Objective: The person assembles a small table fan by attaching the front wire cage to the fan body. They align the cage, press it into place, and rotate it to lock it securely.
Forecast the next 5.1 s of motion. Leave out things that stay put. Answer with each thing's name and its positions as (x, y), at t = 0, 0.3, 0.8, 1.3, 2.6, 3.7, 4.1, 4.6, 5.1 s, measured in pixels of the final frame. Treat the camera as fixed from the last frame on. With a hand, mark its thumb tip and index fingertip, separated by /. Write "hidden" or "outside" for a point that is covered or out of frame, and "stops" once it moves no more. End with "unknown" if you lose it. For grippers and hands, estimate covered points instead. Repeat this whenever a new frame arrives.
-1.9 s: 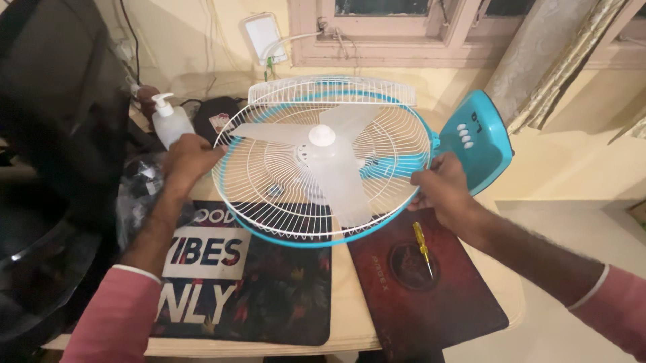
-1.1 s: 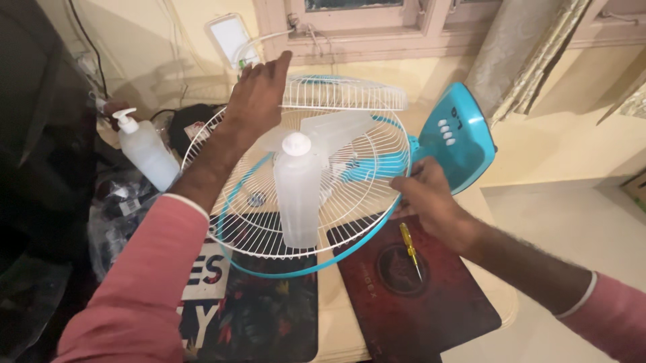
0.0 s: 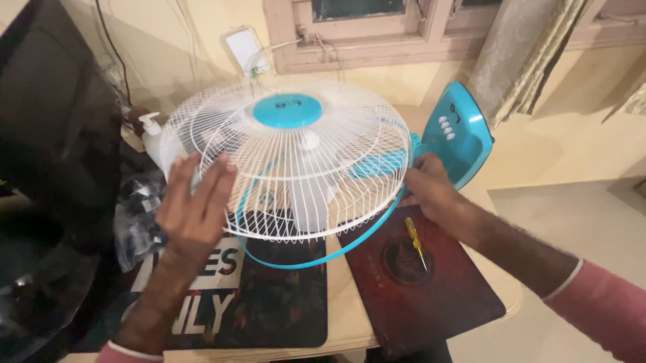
white wire front cage with blue center cap: (289, 136) (291, 148) (285, 147) (274, 156) (302, 149) stops
blue plastic rim ring: (326, 194) (324, 195) (328, 194) (328, 196) (329, 195) (334, 183) (334, 183) (328, 182) (313, 173)
left hand: (220, 173)/(227, 161) (238, 199)/(240, 177) (248, 192)/(218, 151) (202, 173)/(195, 171) (226, 146)/(224, 164) (197, 152)/(206, 164) (226, 209)/(238, 206) (241, 213)/(250, 210) (204, 197)/(214, 194)
right hand: (393, 167)/(403, 167) (394, 169)/(404, 166) (393, 171)/(405, 166) (395, 170)/(406, 165) (406, 161)/(404, 165) (420, 136)/(410, 137) (419, 138)/(415, 140) (420, 137)/(412, 139) (415, 140)/(407, 142)

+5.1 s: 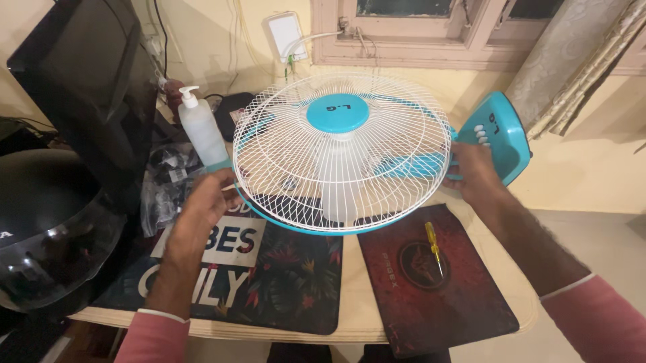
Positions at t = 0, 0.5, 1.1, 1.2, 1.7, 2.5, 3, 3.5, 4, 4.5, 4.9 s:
blue plastic rim ring: (343, 164) (344, 165) (344, 164) (344, 164) (339, 162) (338, 156) (339, 150) (337, 155) (340, 156) (345, 159) (345, 160)
left hand: (233, 173)/(241, 172) (228, 163)/(235, 164) (233, 163)/(239, 157) (232, 162)/(238, 156) (234, 127)/(244, 136) (243, 111)/(251, 120) (241, 116)/(248, 122) (238, 115)/(248, 120) (236, 116)/(250, 122) stops
right hand: (452, 144)/(442, 146) (453, 141)/(441, 144) (452, 142)/(441, 140) (452, 141)/(442, 139) (451, 141)/(442, 136) (445, 109)/(429, 112) (444, 113)/(430, 115) (445, 114)/(433, 105) (448, 111)/(427, 111) (414, 91)/(410, 97) (391, 78)/(397, 92)

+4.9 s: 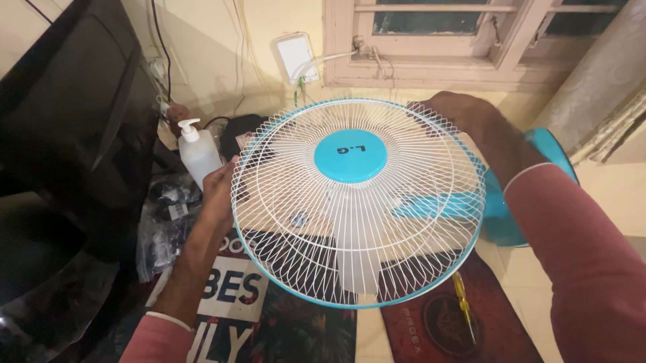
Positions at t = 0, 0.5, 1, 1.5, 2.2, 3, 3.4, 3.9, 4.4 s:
right hand: (410, 111)/(416, 124) (387, 82)/(390, 110) (374, 90)/(391, 107) (437, 102)/(438, 111) (461, 266)/(453, 257) (457, 280)/(461, 263) (462, 274)/(460, 267) (405, 295)/(429, 279) (408, 299)/(412, 298)

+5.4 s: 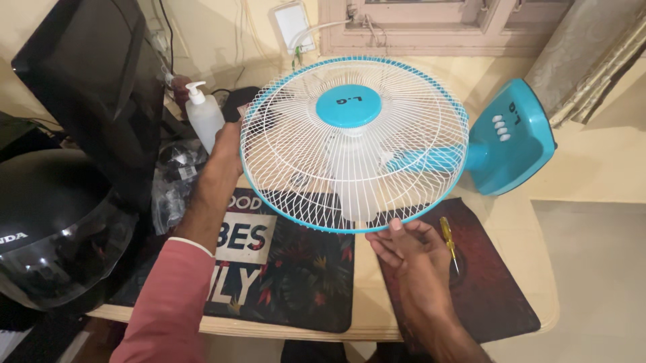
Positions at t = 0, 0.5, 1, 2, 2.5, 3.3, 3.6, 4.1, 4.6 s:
white wire front cage with blue center cap: (351, 131) (352, 129) (351, 134) (359, 139) (362, 138) (365, 138) (367, 139) (371, 141) (366, 133)
blue plastic rim ring: (354, 144) (355, 142) (355, 149) (361, 153) (365, 153) (367, 153) (367, 155) (370, 155) (368, 149)
blue table fan body with blades and rear cage: (397, 161) (398, 158) (399, 158) (398, 156) (400, 155) (400, 150) stops
left hand: (245, 115)/(257, 119) (247, 108)/(257, 117) (249, 110)/(258, 116) (252, 108)/(261, 115) (252, 106)/(263, 113) (252, 104)/(265, 110) (252, 105)/(265, 111) (252, 105)/(265, 108) (248, 101)/(265, 104)
right hand: (397, 223)/(399, 225) (448, 200)/(451, 210) (421, 33)/(418, 33) (393, 56)/(399, 67) (402, 55)/(394, 65) (357, 47)/(360, 60) (363, 54)/(361, 62) (374, 51)/(356, 56) (357, 35)/(359, 56)

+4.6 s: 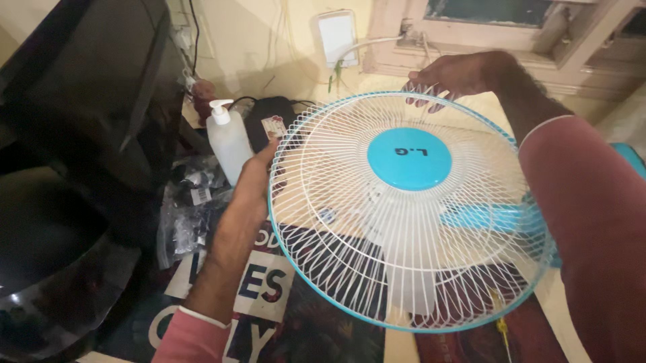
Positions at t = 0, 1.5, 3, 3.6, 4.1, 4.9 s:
white wire front cage with blue center cap: (409, 192) (402, 196) (401, 198) (406, 209) (411, 223) (406, 213)
blue plastic rim ring: (410, 211) (404, 214) (401, 219) (410, 231) (413, 245) (406, 232)
blue table fan body with blades and rear cage: (449, 216) (456, 238) (456, 245) (465, 257) (470, 272) (463, 260)
left hand: (275, 141)/(294, 144) (340, 302)/(306, 255) (294, 156)/(277, 173) (299, 186)/(309, 190) (330, 241)/(323, 223) (332, 241)/(320, 216)
right hand: (411, 76)/(407, 96) (488, 118)/(471, 137) (535, 299)/(514, 287) (473, 337)/(453, 337) (445, 345)/(449, 345) (494, 339)/(482, 319)

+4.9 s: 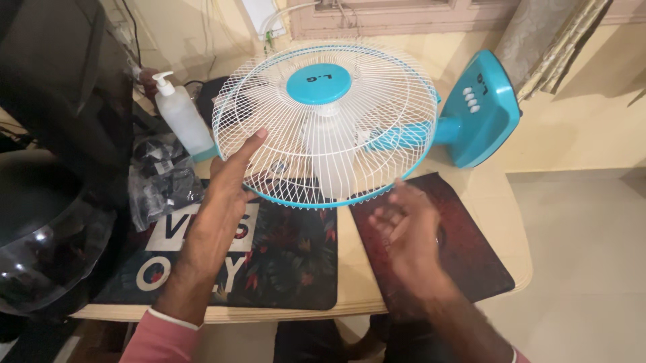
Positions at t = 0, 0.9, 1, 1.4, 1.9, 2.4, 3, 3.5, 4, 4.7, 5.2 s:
white wire front cage with blue center cap: (322, 111) (321, 108) (321, 108) (328, 111) (329, 108) (330, 112) (334, 110) (337, 110) (336, 111) (334, 110) (328, 107)
blue plastic rim ring: (326, 127) (324, 127) (323, 125) (332, 128) (332, 123) (328, 118) (337, 122) (340, 120) (342, 125) (340, 122) (334, 120)
left hand: (264, 135)/(260, 131) (261, 136)/(256, 132) (259, 134)/(255, 132) (263, 135)/(259, 132) (263, 132)/(258, 127) (229, 116)/(238, 121) (214, 112)/(238, 135) (212, 114)/(235, 141) (209, 108)/(227, 136) (210, 111)/(222, 122) (207, 107)/(222, 116)
right hand: (400, 189)/(395, 183) (452, 80)/(450, 82) (437, 58)/(433, 70) (386, 31)/(401, 58) (382, 29)/(396, 56) (384, 37)/(397, 50) (390, 35)/(395, 46) (392, 34)/(395, 43) (390, 39)/(402, 53) (395, 39)/(400, 59) (390, 35)/(392, 50)

